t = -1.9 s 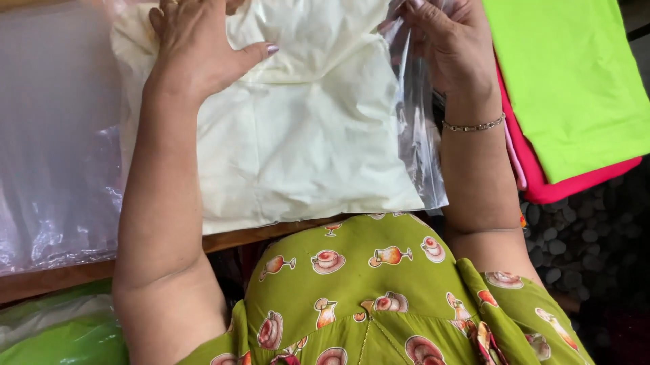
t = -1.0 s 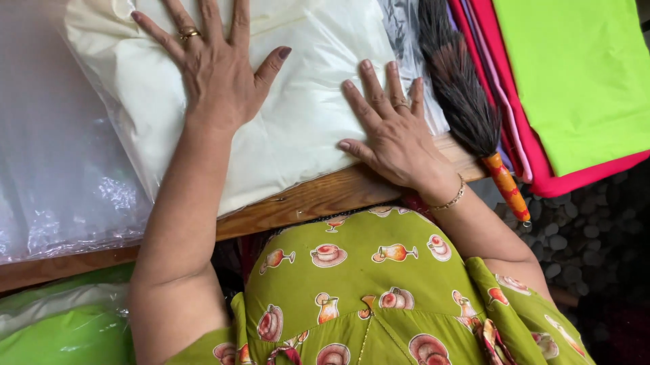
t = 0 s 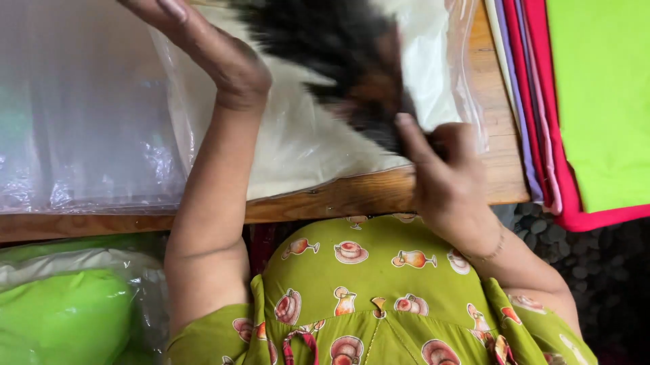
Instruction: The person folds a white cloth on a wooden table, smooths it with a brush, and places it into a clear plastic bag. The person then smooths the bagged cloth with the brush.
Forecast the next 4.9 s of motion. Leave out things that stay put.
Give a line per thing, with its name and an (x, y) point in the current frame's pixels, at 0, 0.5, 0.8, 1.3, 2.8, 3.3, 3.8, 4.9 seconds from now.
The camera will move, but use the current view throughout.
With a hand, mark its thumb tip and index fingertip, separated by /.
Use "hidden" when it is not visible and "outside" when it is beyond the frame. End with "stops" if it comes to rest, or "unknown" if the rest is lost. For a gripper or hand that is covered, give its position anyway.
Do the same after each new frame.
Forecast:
dark feather brush with orange handle: (366, 81) (504, 49) (347, 101) (357, 112) (460, 57) (370, 72) (458, 68) (492, 56)
left hand: (161, 3)/outside (330, 27)/outside (303, 50)/outside (314, 52)/outside unknown
right hand: (430, 150)/(407, 119) (527, 90)/(524, 60) (410, 159)/(383, 127) (418, 168)/(391, 134) (485, 97)/(478, 71) (413, 120)/(402, 82) (484, 112)/(478, 84) (508, 89)/(506, 65)

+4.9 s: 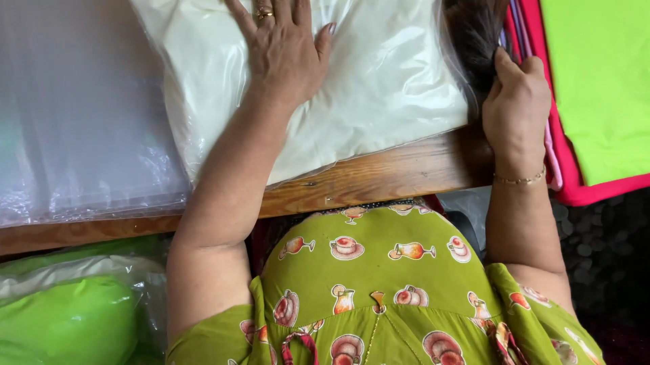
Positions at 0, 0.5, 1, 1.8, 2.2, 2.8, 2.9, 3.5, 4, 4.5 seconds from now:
white cloth in clear plastic bag: (310, 61) (310, 61) (310, 61) (321, 59) (313, 63) (272, 41) (306, 78) (313, 86) (358, 69) (358, 69)
dark feather brush with orange handle: (479, 43) (480, 55) (490, 75) (490, 75) (490, 75) (490, 77) (490, 77) (489, 79) (409, 76) (328, 103)
left hand: (332, 26)/outside (329, 17)/outside (342, 28)/(315, 24) (386, 117)/(357, 53) (391, 117)/(361, 54) (369, 91)/(363, 49) (396, 177)/(400, 125) (384, 122)/(361, 64) (398, 134)/(370, 105) (354, 187)/(321, 109)
right hand: (499, 75)/(495, 51) (497, 85)/(493, 60) (418, 139)/(399, 86) unknown

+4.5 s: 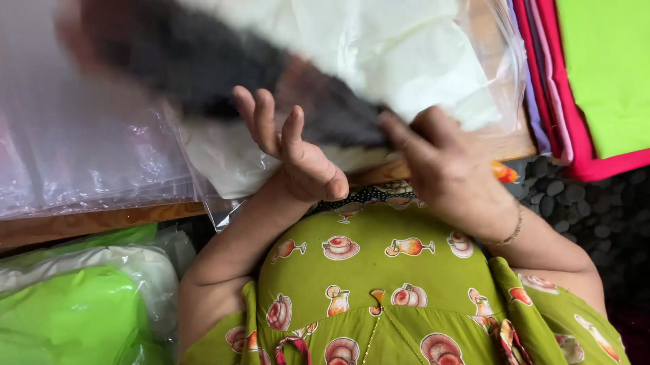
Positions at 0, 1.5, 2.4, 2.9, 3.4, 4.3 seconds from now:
white cloth in clear plastic bag: (335, 61) (335, 61) (311, 61) (245, 92) (244, 86) (245, 105)
dark feather brush with orange handle: (305, 101) (498, 47) (528, 37) (390, 51) (478, 32) (485, 40)
left hand: (339, 192)/(296, 110) (350, 89)/(307, 8) (216, 11)/(238, 3) (313, 76)/(275, 6) (328, 92)/(309, 25) (322, 85)/(282, 71)
right hand: (417, 142)/(386, 113) (521, 101)/(522, 74) (543, 87)/(550, 55) (453, 105)/(436, 79) (504, 68)/(502, 37) (403, 98)/(403, 94)

